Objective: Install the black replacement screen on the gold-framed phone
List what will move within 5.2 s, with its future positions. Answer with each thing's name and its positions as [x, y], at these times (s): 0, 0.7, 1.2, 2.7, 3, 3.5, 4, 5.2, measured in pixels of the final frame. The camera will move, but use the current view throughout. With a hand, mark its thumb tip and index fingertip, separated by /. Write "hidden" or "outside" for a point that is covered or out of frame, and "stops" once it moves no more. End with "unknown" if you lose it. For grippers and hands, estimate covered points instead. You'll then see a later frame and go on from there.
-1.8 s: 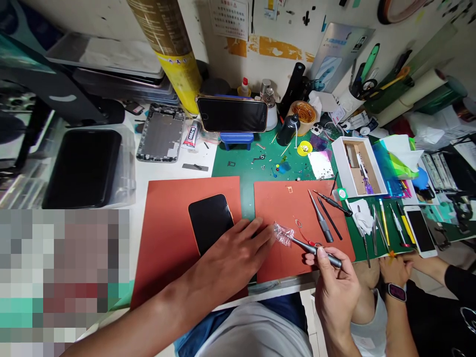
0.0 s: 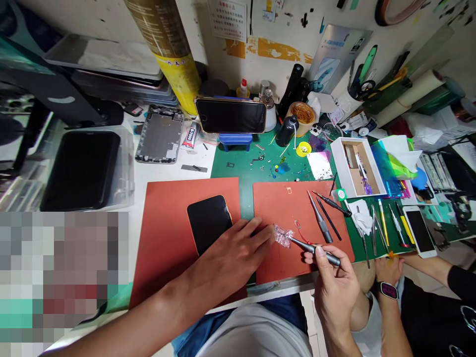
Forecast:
grey precision screwdriver: [314, 251] [314, 251] [317, 253] [336, 257] [333, 255] [327, 257] [326, 255] [313, 239]
small clear plastic bag: [283, 236] [283, 236] [283, 236] [291, 235] [277, 202] [313, 160] hidden [307, 148]
left hand: [259, 248]/[274, 236] [258, 249]/[273, 237] [258, 248]/[277, 233] [290, 238]/[287, 241] [283, 199]/[276, 201] [309, 153]/[316, 158] [318, 155]/[312, 144] [276, 218]/[271, 225]
right hand: [318, 251]/[322, 248] [317, 249]/[321, 247] [321, 251]/[325, 249] [348, 260]/[350, 255] [346, 260]/[347, 253] [339, 259]/[337, 255] [339, 256]/[335, 254] [322, 239]/[322, 237]

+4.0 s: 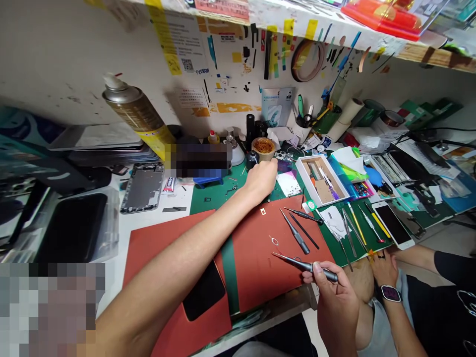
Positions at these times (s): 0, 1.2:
grey precision screwdriver: [306, 267] [289, 253]
left hand: [283, 176]/[277, 168] [251, 240]/[249, 249]
right hand: [314, 265]/[317, 265] [294, 251]/[300, 250]

